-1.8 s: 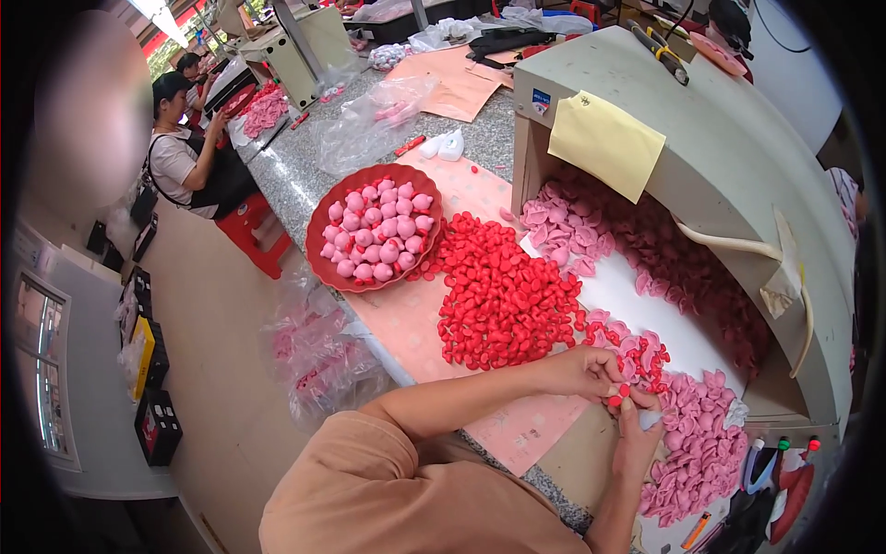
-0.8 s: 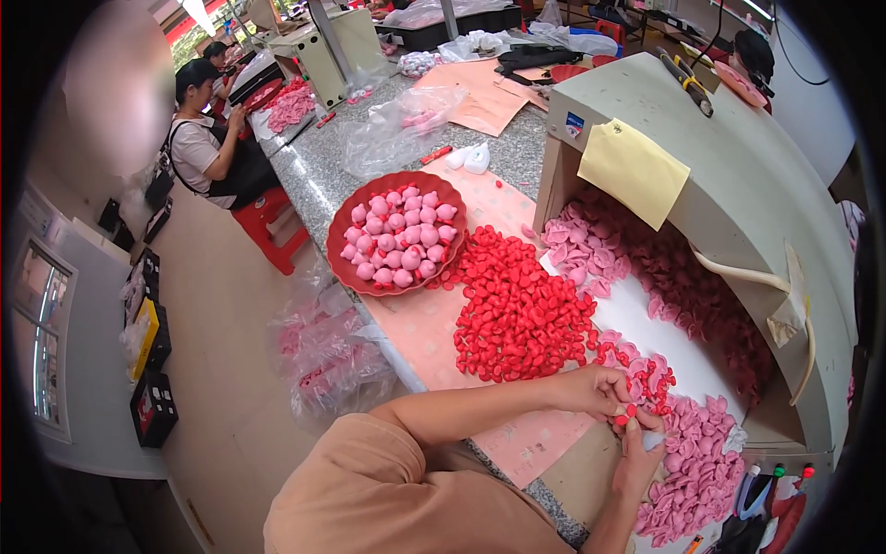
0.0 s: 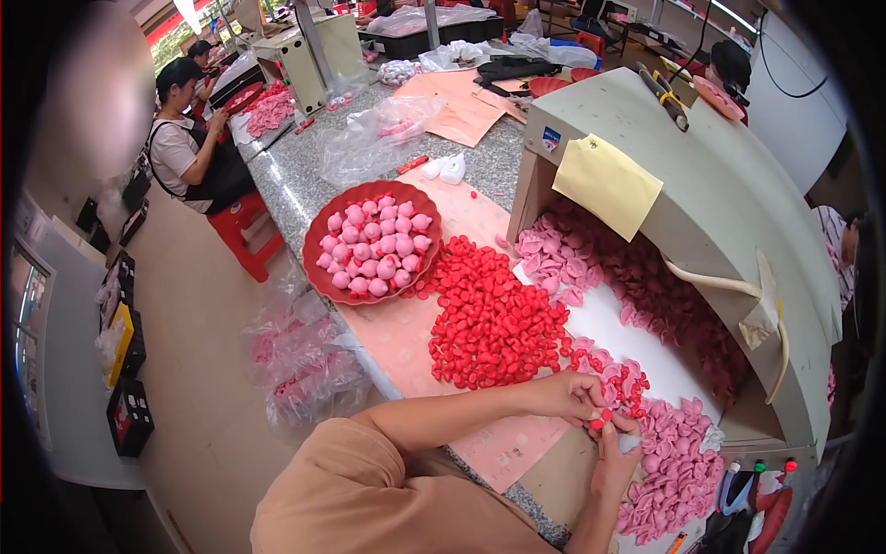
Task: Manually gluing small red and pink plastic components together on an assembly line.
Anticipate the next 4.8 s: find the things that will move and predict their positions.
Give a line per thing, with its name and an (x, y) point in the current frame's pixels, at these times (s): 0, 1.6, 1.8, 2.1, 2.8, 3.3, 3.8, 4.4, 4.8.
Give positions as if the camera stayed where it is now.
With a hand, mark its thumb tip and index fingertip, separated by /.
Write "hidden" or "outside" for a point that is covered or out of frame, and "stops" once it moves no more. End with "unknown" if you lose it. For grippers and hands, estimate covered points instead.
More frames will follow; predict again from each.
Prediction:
left hand: (597, 414)/(599, 409) (597, 413)/(598, 408) (598, 414)/(599, 409) (603, 420)/(603, 416) (588, 414)/(593, 408) (585, 412)/(593, 404) (598, 423)/(611, 400) (595, 422)/(611, 401) (601, 394)/(617, 400)

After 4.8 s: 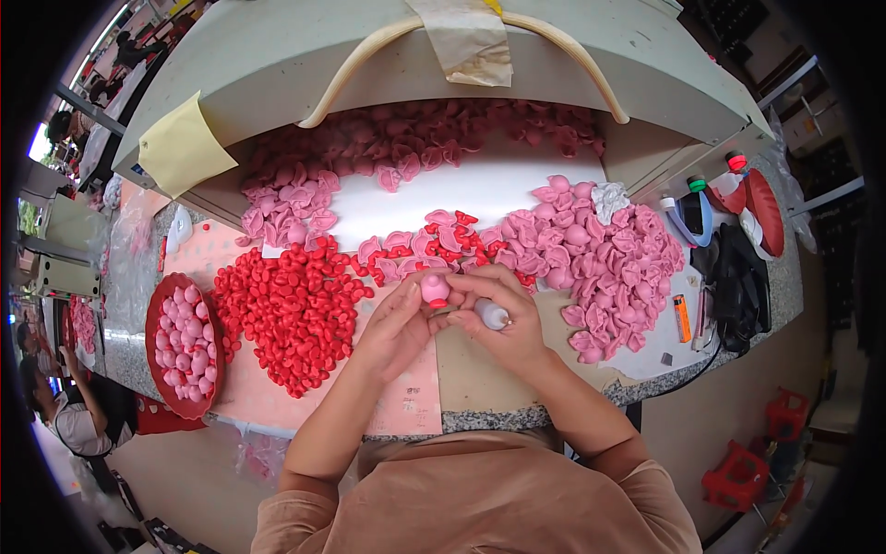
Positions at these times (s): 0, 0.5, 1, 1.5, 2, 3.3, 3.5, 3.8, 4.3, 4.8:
small translucent glue bottle: (493, 314) (519, 312) (519, 316) (567, 283) (530, 283) (513, 276) (531, 279) (517, 291) (506, 293) (507, 293)
round pink toy with red feet: (435, 289) (285, 289) hidden hidden hidden hidden hidden hidden hidden hidden
pink half shell with red feet: (399, 245) hidden hidden hidden hidden (418, 285) (432, 294) stops
left hand: (414, 288)/(444, 272) (292, 295)/(272, 279) (185, 326)/(164, 313) (406, 240)/(402, 215) (435, 254)/(435, 236) (389, 284)/(417, 259) (406, 289)/(433, 272) (409, 288)/(436, 275) stops
right hand: (454, 319)/(453, 281) (507, 304)/(490, 272) (511, 327)/(490, 275) (546, 269)/(547, 235) (493, 273)/(493, 257) (517, 279)/(511, 268) (536, 283)/(529, 267) (512, 298)/(519, 275) (490, 302)/(508, 279) (486, 304)/(507, 280)

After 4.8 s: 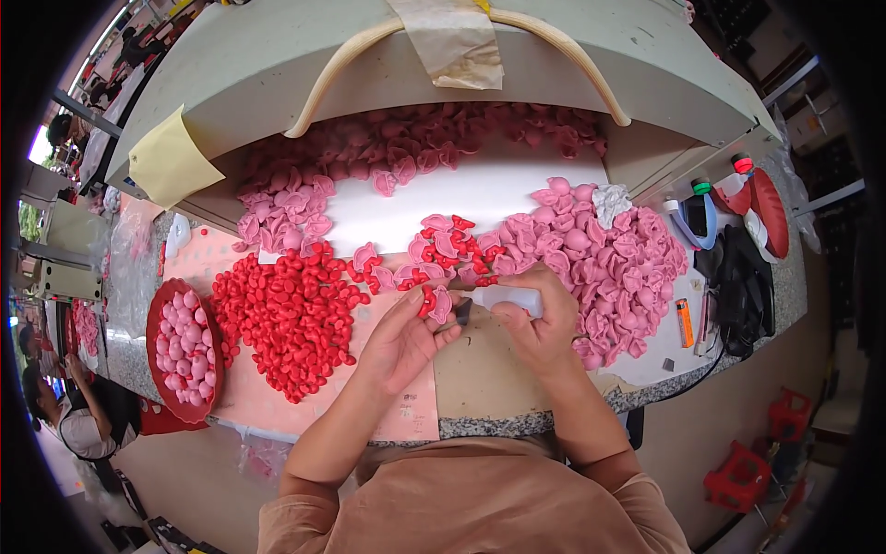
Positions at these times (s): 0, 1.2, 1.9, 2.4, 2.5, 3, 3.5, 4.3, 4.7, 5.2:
small translucent glue bottle: (507, 299) (504, 303) (504, 306) (505, 306) (505, 306) (503, 311) (499, 316) (495, 321) stops
pink half shell with red feet: (436, 303) hidden (438, 304) (437, 302) (438, 302) (431, 295) (429, 291) (421, 285) stops
right hand: (486, 310)/(507, 286) (480, 314)/(505, 288) (479, 319)/(504, 291) (479, 320)/(504, 288) (478, 321)/(504, 289) (473, 325)/(501, 293) (467, 331)/(496, 297) (468, 336)/(496, 300) stops

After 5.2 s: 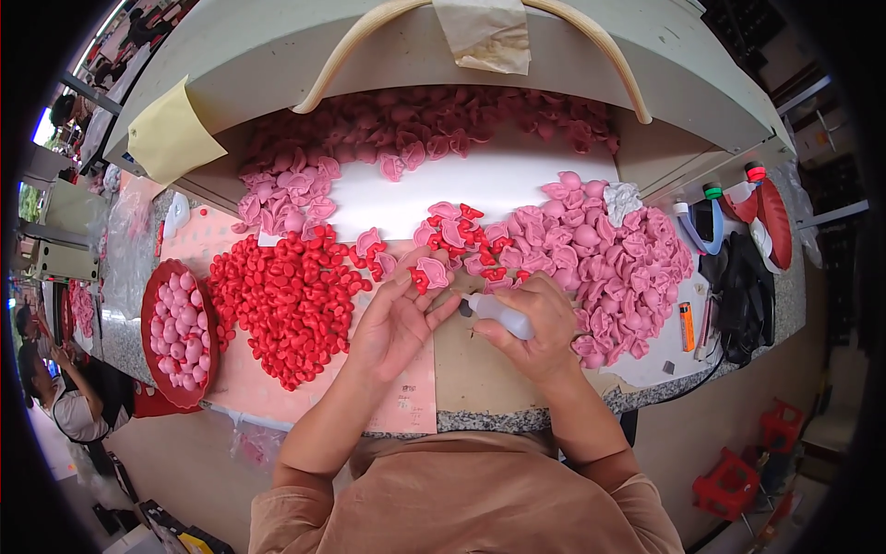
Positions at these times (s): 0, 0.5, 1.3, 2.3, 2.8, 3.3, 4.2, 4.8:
small translucent glue bottle: (500, 314) (499, 317) (497, 319) (504, 311) (587, 274) (588, 302) (542, 363) (543, 355)
pink half shell with red feet: (429, 274) (435, 277) (439, 279) (439, 281) (439, 281) (424, 275) (431, 280) (457, 289)
plain pink half shell: hidden hidden hidden hidden hidden (574, 319) (522, 347) (519, 339)
right hand: (467, 329)/(503, 296) (467, 334)/(497, 297) (466, 335)/(497, 297) (472, 329)/(503, 292) (578, 288)/(583, 271) (577, 299)/(582, 279) (527, 361)/(531, 339) (526, 355)/(521, 332)

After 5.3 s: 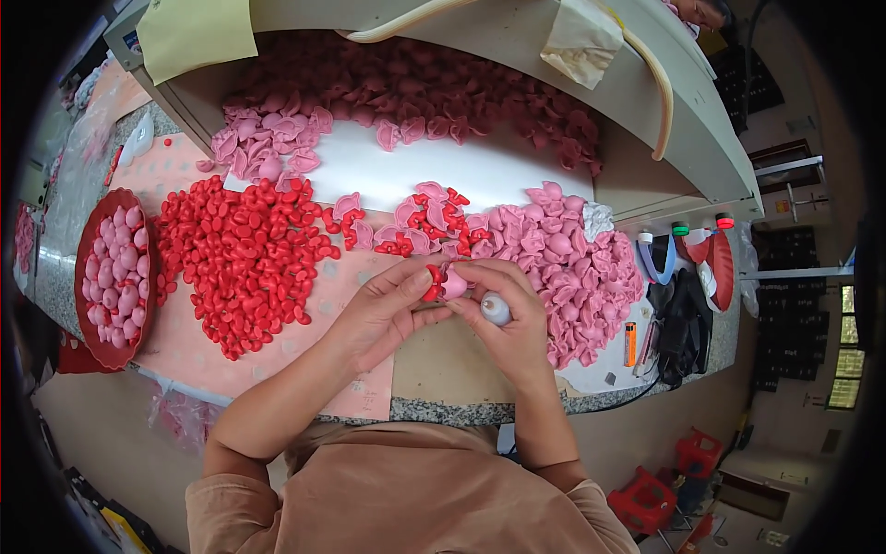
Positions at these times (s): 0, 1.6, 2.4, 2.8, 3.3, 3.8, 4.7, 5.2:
small translucent glue bottle: (496, 309) (495, 297) (489, 297) (482, 297) (472, 307) (486, 302) (474, 313) (469, 307)
pink half shell with red feet: (436, 283) (453, 289) (444, 299) (434, 307) (429, 314) (431, 302) (422, 304) (419, 300)
plain pink half shell: (454, 283) (465, 296) (457, 305) (447, 304) (440, 308) (440, 291) (429, 292) (426, 290)
left hand: (420, 273)/(444, 256) (444, 316)/(443, 280) (423, 304)/(428, 290) (418, 305)/(426, 295) (414, 316)/(415, 306) (416, 305)/(424, 286) (406, 302)/(413, 291) (405, 300)/(410, 287)
right hand: (456, 305)/(461, 271) (463, 309)/(458, 278) (454, 311)/(452, 282) (453, 310)/(441, 288) (443, 318)/(434, 297) (445, 310)/(446, 285) (436, 313)/(438, 289) (432, 308)/(433, 290)

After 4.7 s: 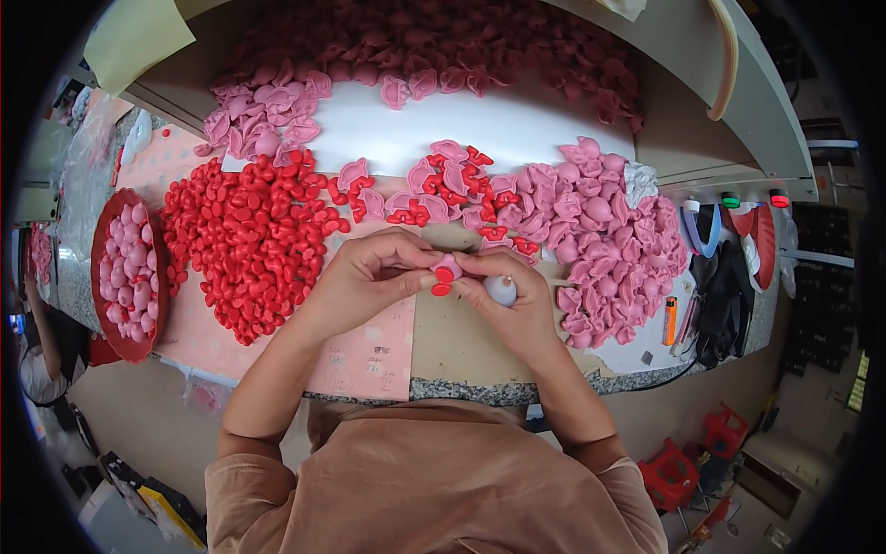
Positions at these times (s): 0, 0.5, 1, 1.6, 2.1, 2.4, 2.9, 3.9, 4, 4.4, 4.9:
small translucent glue bottle: (501, 288) (496, 281) (496, 276) (493, 279) (495, 278) (498, 281) (498, 276) (488, 277) (507, 273) (514, 267) (516, 268)
pink half shell with red feet: (443, 278) (440, 273) (439, 269) (439, 272) (439, 270) (440, 266) (441, 266) (429, 266) (449, 263) (456, 259) (458, 260)
left hand: (425, 277)/(433, 264) (425, 274)/(429, 259) (424, 269)/(433, 253) (425, 272)/(432, 259) (426, 270)/(433, 257) (425, 268)/(432, 253) (426, 266)/(431, 254) (422, 265)/(424, 256) (435, 267)/(437, 256) (443, 266)/(445, 256) (445, 267)/(445, 258)
right hand: (459, 288)/(460, 261) (455, 282)/(456, 262) (455, 276)/(456, 258) (454, 280)/(455, 261) (455, 277)/(456, 258) (458, 276)/(460, 255) (458, 273)/(459, 257) (454, 274)/(459, 258) (466, 271)/(473, 257) (476, 263)/(480, 250) (478, 264)/(481, 252)

